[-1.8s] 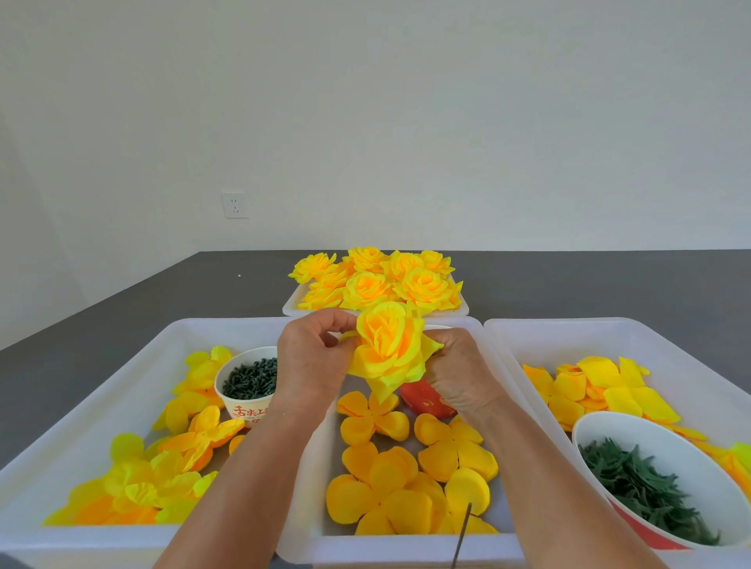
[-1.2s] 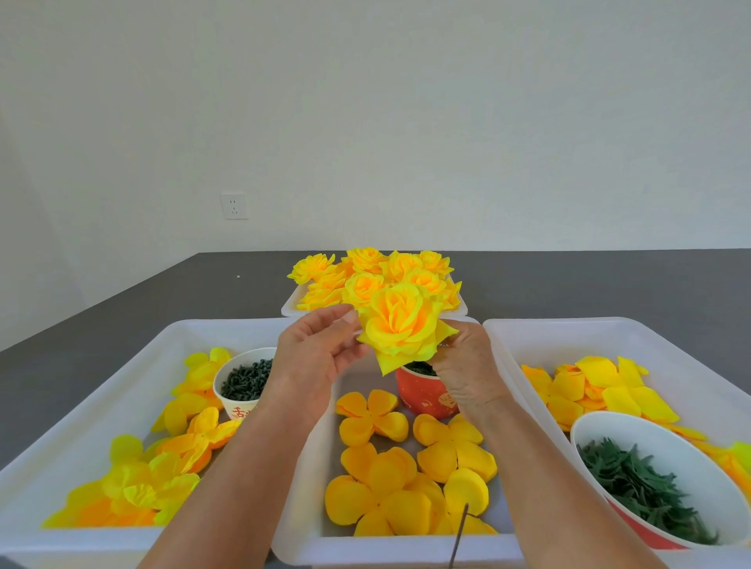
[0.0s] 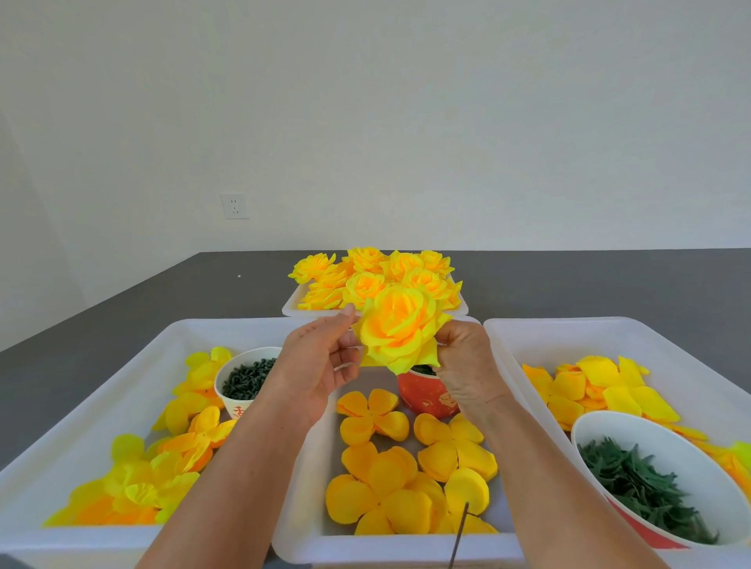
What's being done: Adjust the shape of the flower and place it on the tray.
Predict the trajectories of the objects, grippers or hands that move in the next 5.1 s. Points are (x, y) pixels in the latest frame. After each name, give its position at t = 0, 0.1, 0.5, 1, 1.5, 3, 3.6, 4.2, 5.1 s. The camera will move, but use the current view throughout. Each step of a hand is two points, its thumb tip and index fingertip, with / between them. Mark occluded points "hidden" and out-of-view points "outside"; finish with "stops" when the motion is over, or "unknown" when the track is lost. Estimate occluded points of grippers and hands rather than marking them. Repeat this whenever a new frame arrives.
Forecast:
yellow fabric rose: (401, 325) (403, 326) (392, 338) (402, 328) (418, 308) (401, 321) stops
left hand: (358, 308)/(365, 325) (371, 322)/(367, 328) (359, 333)/(354, 311) (350, 310)/(357, 306) (378, 317)/(387, 349) (372, 348)/(361, 342) (365, 337)/(363, 329) (373, 340)/(379, 340) (364, 338)/(374, 346)
right hand: (407, 337)/(403, 328) (411, 336)/(405, 329) (402, 351)/(400, 353) (406, 339)/(405, 344) (404, 331)/(414, 331) (404, 333)/(403, 330) (405, 338)/(408, 337) stops

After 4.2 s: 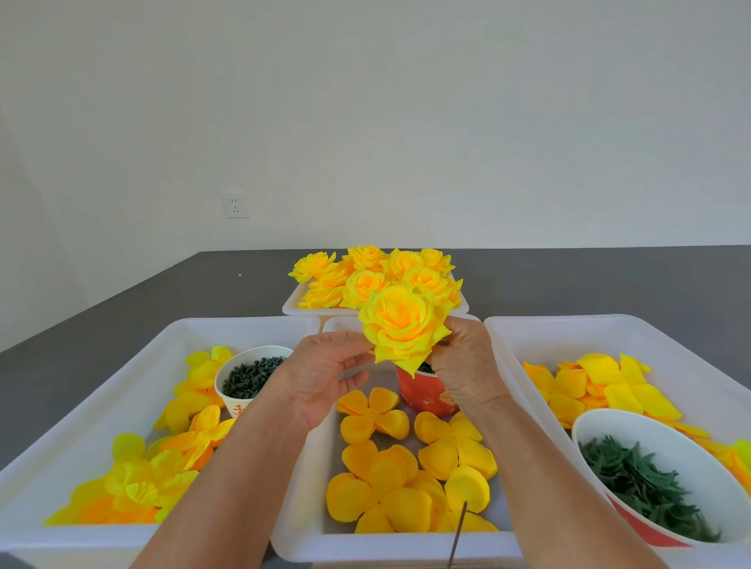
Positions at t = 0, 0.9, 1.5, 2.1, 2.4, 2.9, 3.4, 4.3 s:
yellow fabric rose: (404, 324) (400, 323) (402, 326) (396, 331) (397, 326) (400, 324) (395, 331) (386, 330)
left hand: (372, 339)/(379, 339) (363, 337)/(374, 345) (381, 355)/(371, 343) (353, 344)/(369, 347) (353, 342)/(360, 348) (341, 319)/(366, 332) (358, 320)/(360, 329) (344, 317)/(351, 314)
right hand: (411, 335)/(412, 334) (409, 335)/(407, 332) (407, 337)/(409, 336) (401, 336)/(401, 331) (397, 339)/(399, 329) (399, 337)/(402, 327) (396, 338)/(400, 331) (387, 351)/(384, 332)

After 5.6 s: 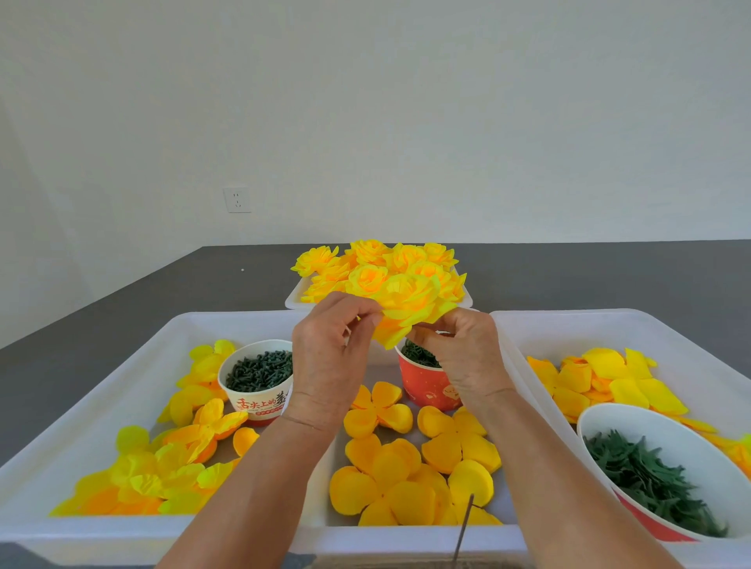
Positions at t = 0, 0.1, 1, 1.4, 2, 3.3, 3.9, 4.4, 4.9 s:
yellow fabric rose: (411, 305) (412, 306) (399, 323) (407, 311) (399, 322) (383, 346) (386, 346) (395, 327) (394, 329)
left hand: (372, 314)/(376, 315) (377, 314)/(380, 314) (397, 322)/(393, 320) (383, 322)/(382, 311) (363, 321)/(363, 320) (345, 327)/(355, 323) (346, 328)/(350, 334) (354, 305)/(365, 312) (357, 318)/(354, 330)
right hand: (404, 323)/(408, 324) (401, 326)/(405, 321) (385, 343)/(386, 331) (396, 330)/(401, 321) (406, 333)/(405, 325) (385, 361)/(380, 368) (398, 364)/(393, 357) (399, 343)/(391, 339) (401, 343)/(393, 342)

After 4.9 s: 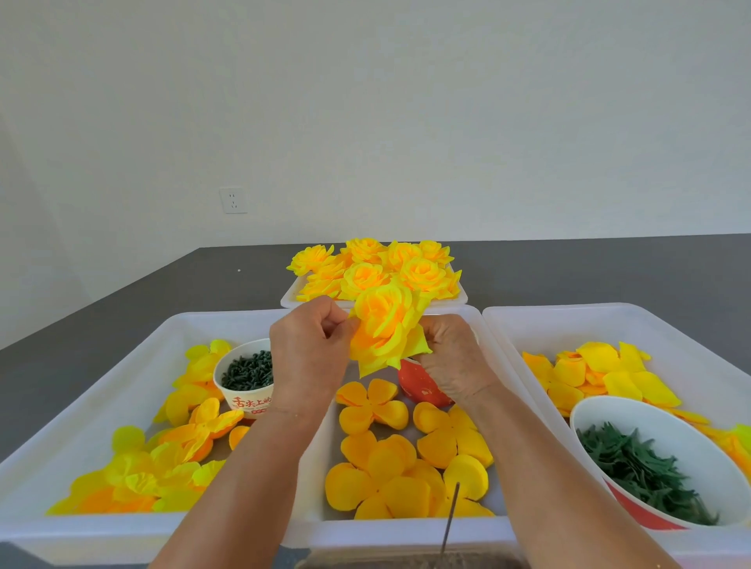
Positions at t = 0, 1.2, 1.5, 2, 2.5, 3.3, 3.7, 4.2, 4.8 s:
yellow fabric rose: (387, 325) (391, 320) (399, 308) (399, 306) (397, 308) (391, 313) (389, 315) (405, 295) (389, 303)
left hand: (350, 315)/(347, 327) (349, 315)/(350, 338) (332, 287)/(350, 332) (378, 337)/(374, 337) (380, 344)/(376, 343) (370, 338)/(368, 339) (363, 339)/(367, 344) (362, 308)/(360, 306) (350, 303)/(352, 303)
right hand: (394, 339)/(387, 339) (396, 334)/(391, 334) (403, 326)/(396, 321) (409, 325)/(407, 330) (406, 322)/(404, 324) (401, 325)/(396, 320) (392, 329)/(390, 325) (396, 323)/(394, 326) (376, 338)/(377, 337)

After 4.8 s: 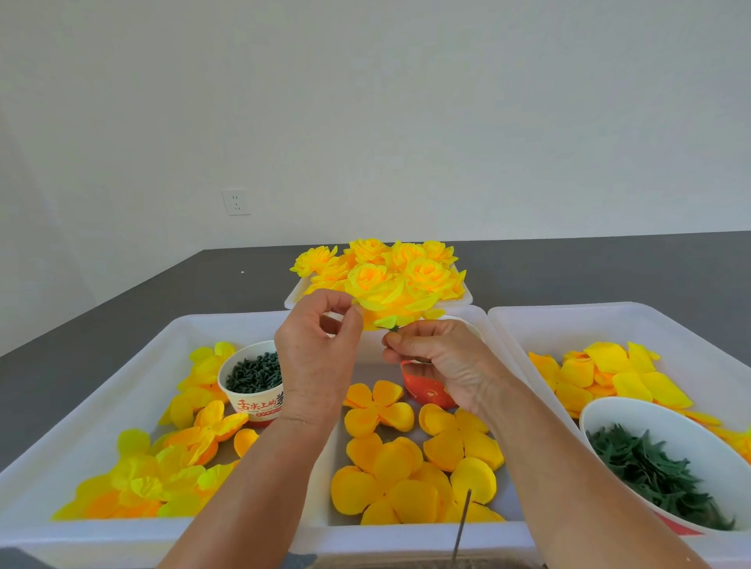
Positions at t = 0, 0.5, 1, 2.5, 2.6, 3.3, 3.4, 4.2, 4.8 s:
yellow fabric rose: (394, 304) (403, 313) (397, 318) (405, 313) (405, 313) (410, 304) (410, 305) (414, 306) (418, 296)
left hand: (355, 305)/(358, 305) (385, 314)/(383, 313) (369, 308)/(370, 326) (385, 325)/(387, 317) (384, 324)/(388, 323) (371, 308)/(367, 296) (370, 309)/(369, 298) (374, 308)/(382, 319) (348, 288)/(366, 312)
right hand: (381, 339)/(383, 339) (385, 345)/(387, 341) (383, 348)/(384, 340) (393, 344)/(395, 339) (392, 343)/(393, 339) (394, 337)/(394, 336) (393, 338)/(392, 338) (394, 335)/(393, 326) (400, 318)/(408, 313)

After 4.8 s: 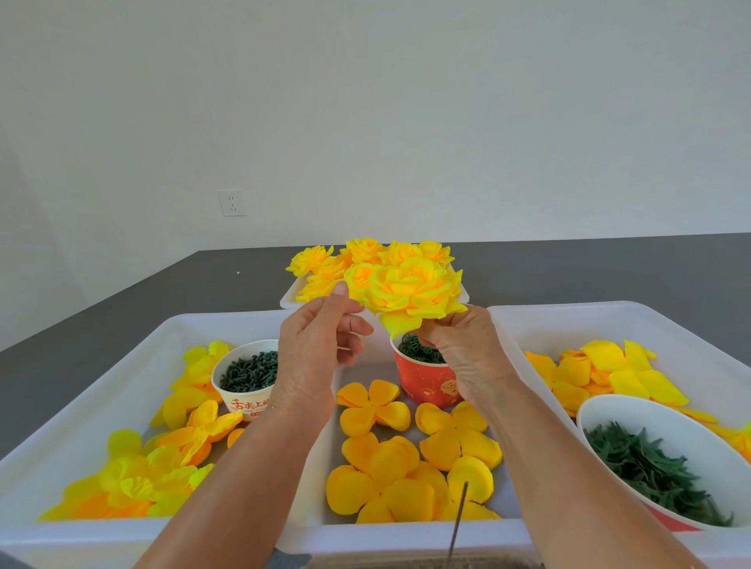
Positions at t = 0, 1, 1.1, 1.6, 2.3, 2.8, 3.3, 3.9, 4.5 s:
yellow fabric rose: (414, 293) (404, 305) (408, 305) (402, 307) (401, 306) (401, 305) (395, 308) (401, 302) (407, 296)
left hand: (344, 283)/(362, 308) (352, 309)/(366, 303) (358, 316)/(371, 303) (380, 308)/(364, 287) (376, 321)/(367, 291) (358, 305)/(359, 303) (360, 304)/(369, 297) (373, 302)/(362, 302) (353, 286)/(366, 316)
right hand: (396, 316)/(404, 310) (391, 326)/(394, 321) (391, 329)/(393, 328) (388, 328)/(384, 327) (392, 325)/(390, 322) (390, 328)/(388, 329) (389, 331)/(385, 328) (387, 336)/(384, 335) (389, 330)/(391, 317)

